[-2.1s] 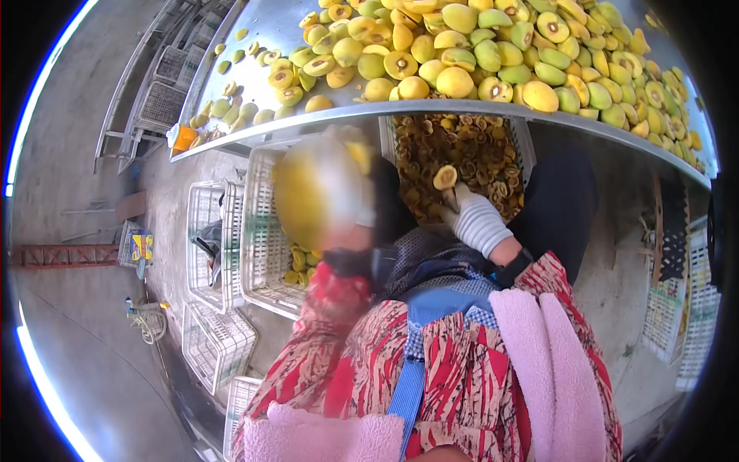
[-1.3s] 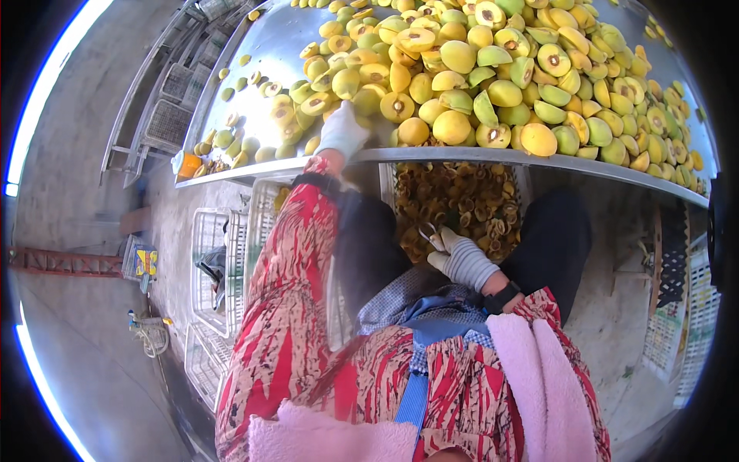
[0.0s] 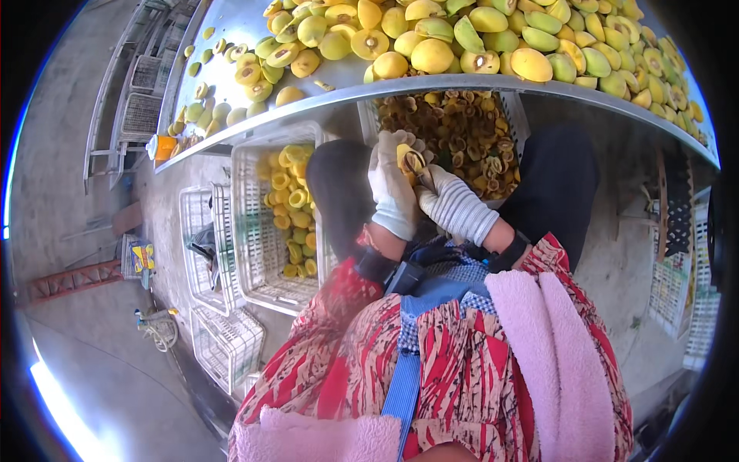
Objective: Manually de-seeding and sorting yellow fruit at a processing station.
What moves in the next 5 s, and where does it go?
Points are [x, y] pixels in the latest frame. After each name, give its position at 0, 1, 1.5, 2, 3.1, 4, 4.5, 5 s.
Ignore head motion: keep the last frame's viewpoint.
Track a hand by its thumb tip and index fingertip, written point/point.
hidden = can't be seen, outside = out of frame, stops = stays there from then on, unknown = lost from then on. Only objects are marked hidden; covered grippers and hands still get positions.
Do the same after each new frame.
metal loop pitting tool: [423, 174] [436, 191] [451, 154] [439, 155] [420, 172] [413, 178] [415, 184] [419, 181]
yellow peach half: [408, 161] [432, 181] hidden hidden hidden hidden hidden hidden
yellow peach half: [369, 44] [369, 44] [369, 44] [367, 43] [406, 155] [397, 165] [395, 172] [403, 169]
left hand: [385, 135]/[404, 137] [432, 156]/[441, 161] [347, 113]/[344, 113] [378, 49]/[358, 44] [381, 131]/[402, 128] [359, 148]/[403, 142] [353, 142]/[403, 142] [381, 131]/[413, 142]
right hand: [414, 181]/[417, 180] [438, 214]/[450, 213] [451, 182]/[458, 188] [431, 177]/[435, 173] [414, 182]/[410, 181] [414, 194]/[425, 186] [405, 187]/[404, 188] [410, 190]/[414, 187]

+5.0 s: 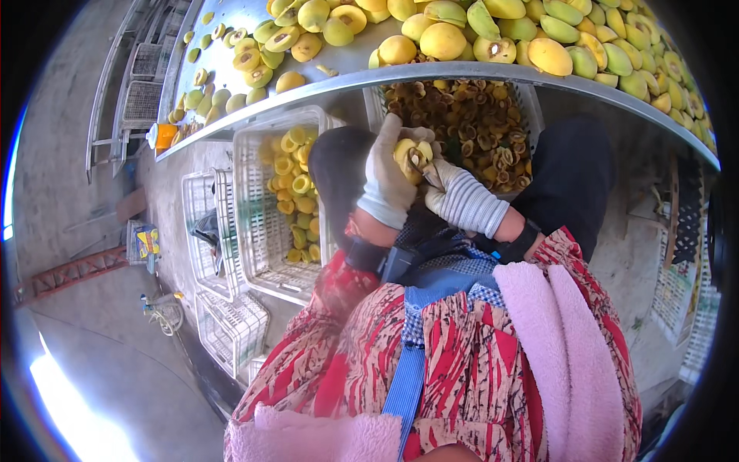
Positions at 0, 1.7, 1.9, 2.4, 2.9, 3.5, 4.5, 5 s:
metal loop pitting tool: [427, 171] hidden hidden [452, 147] [448, 145] [436, 165] [459, 150] [441, 161]
orange-yellow peach half: hidden hidden hidden [374, 44] [423, 132] [417, 149] [418, 134] [427, 149]
left hand: [389, 118]/[422, 130] [296, 109]/[285, 107] [335, 65]/[321, 48] [371, 35]/[364, 27] [379, 95]/[422, 90] [371, 124]/[417, 120] [393, 121]/[420, 116] [402, 134]/[425, 120]
right hand: [418, 180]/[422, 177] [458, 180]/[467, 163] [453, 176]/[459, 161] [444, 161]/[447, 155] [436, 165]/[441, 157] [435, 183]/[445, 177] [452, 168]/[456, 165] [435, 173]/[442, 166]

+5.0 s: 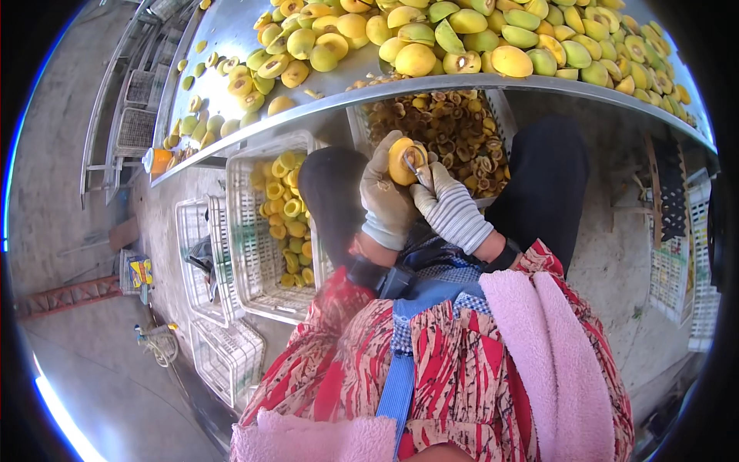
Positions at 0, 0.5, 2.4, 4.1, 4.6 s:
orange-yellow peach half: [405, 161] [408, 163] [320, 164] hidden hidden
left hand: [381, 149]/[402, 134] [390, 137]/[405, 134] [304, 148]/[304, 139] [371, 137]/[395, 128] [377, 128]/[399, 124]
right hand: [415, 184]/[422, 177] [417, 189]/[416, 186] [414, 173]/[412, 164] [406, 187]/[414, 181] [408, 178]/[409, 183]

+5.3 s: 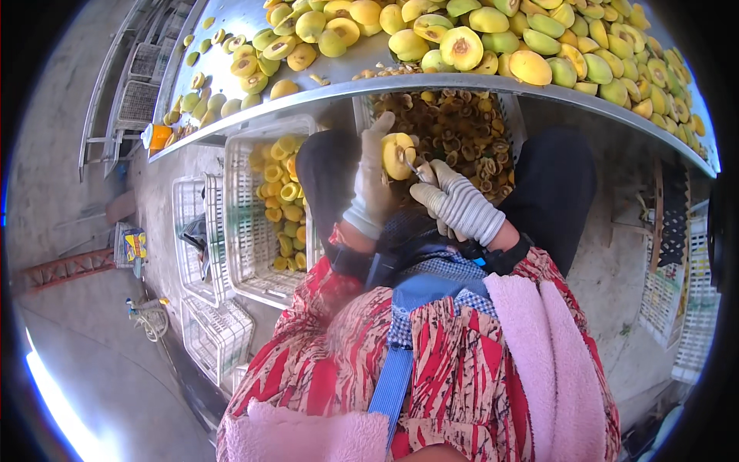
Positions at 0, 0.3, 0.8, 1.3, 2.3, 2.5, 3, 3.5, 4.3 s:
metal loop pitting tool: [421, 171] [414, 175] [417, 188] [421, 187] hidden hidden hidden [421, 143] [416, 162]
yellow peach half: [397, 155] [396, 164] [396, 178] [403, 175] [410, 162] [412, 155] hidden hidden hidden
yellow peach half: hidden hidden hidden hidden hidden [343, 15] [343, 15] [343, 67] [405, 153]
left hand: [364, 135]/[402, 127] [354, 138]/[406, 139] [360, 139]/[404, 148] [382, 136]/[417, 147] [395, 134]/[410, 134] [396, 137]/[401, 128] [326, 49]/[306, 53] [339, 70]/[344, 59] [375, 120]/[404, 118]
right hand: [416, 185]/[419, 185] [408, 194]/[412, 185] [410, 202]/[410, 197] [421, 212]/[425, 218] [431, 192]/[432, 184] [439, 161]/[442, 154] [421, 187]/[427, 171] [414, 168]/[419, 158] [406, 174]/[408, 169]

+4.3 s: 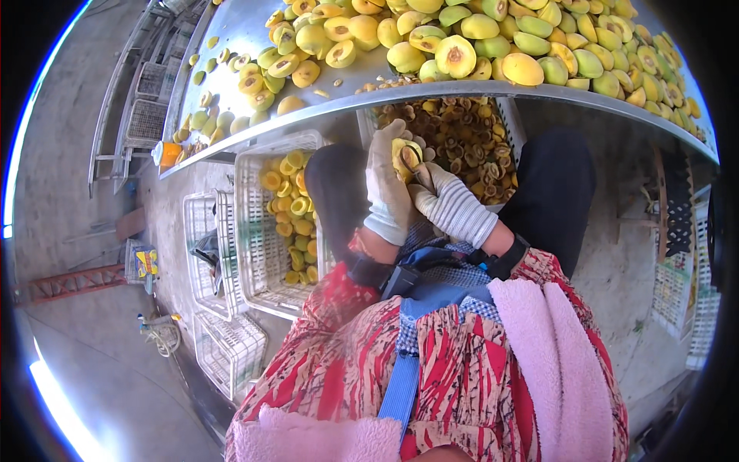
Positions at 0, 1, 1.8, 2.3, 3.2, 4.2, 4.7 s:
metal loop pitting tool: [419, 170] [414, 174] [415, 182] [416, 184] [416, 186] [426, 151] [434, 147]
yellow peach half: [405, 158] [401, 148] [403, 166] [407, 171] [400, 173] [403, 171] [401, 166]
left hand: [378, 131]/[405, 127] [383, 134]/[401, 139] [379, 139]/[403, 142] [382, 138]/[405, 148] [376, 146]/[402, 149] [394, 148]/[411, 144] [370, 144]/[398, 137]
right hand: [410, 181]/[412, 177] [407, 187]/[409, 196] [406, 196]/[405, 192] [405, 203]/[404, 197] [411, 211]/[408, 200] [415, 172]/[418, 156] [425, 165]/[435, 162]

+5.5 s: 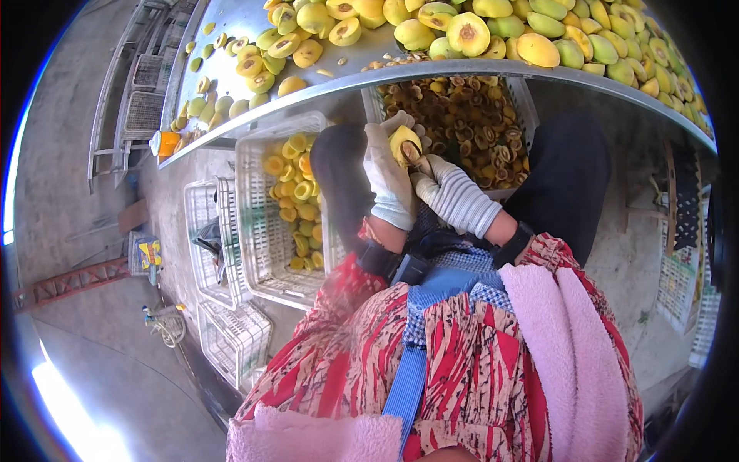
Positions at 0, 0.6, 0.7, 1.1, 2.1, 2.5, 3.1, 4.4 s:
metal loop pitting tool: [419, 163] [436, 175] [430, 173] hidden hidden [433, 148] hidden [436, 160]
yellow peach half: [404, 144] [434, 157] [426, 155] hidden hidden hidden hidden hidden
yellow peach half: [345, 31] [345, 31] [345, 31] [353, 44] [384, 98] [417, 130] [438, 126] [423, 153]
left hand: [368, 123]/[408, 118] [426, 121]/[439, 141] [415, 114]/[441, 138] [320, 101]/[310, 106] [412, 102]/[374, 71] [404, 119]/[416, 101] [442, 134]/[436, 112] [404, 140]/[415, 125]
right hand: [413, 173]/[416, 171] [431, 191]/[440, 198] [429, 197]/[443, 199] [464, 179]/[463, 177] [423, 175]/[425, 169] [428, 169]/[433, 162] [447, 145]/[442, 145] [432, 173]/[434, 175]

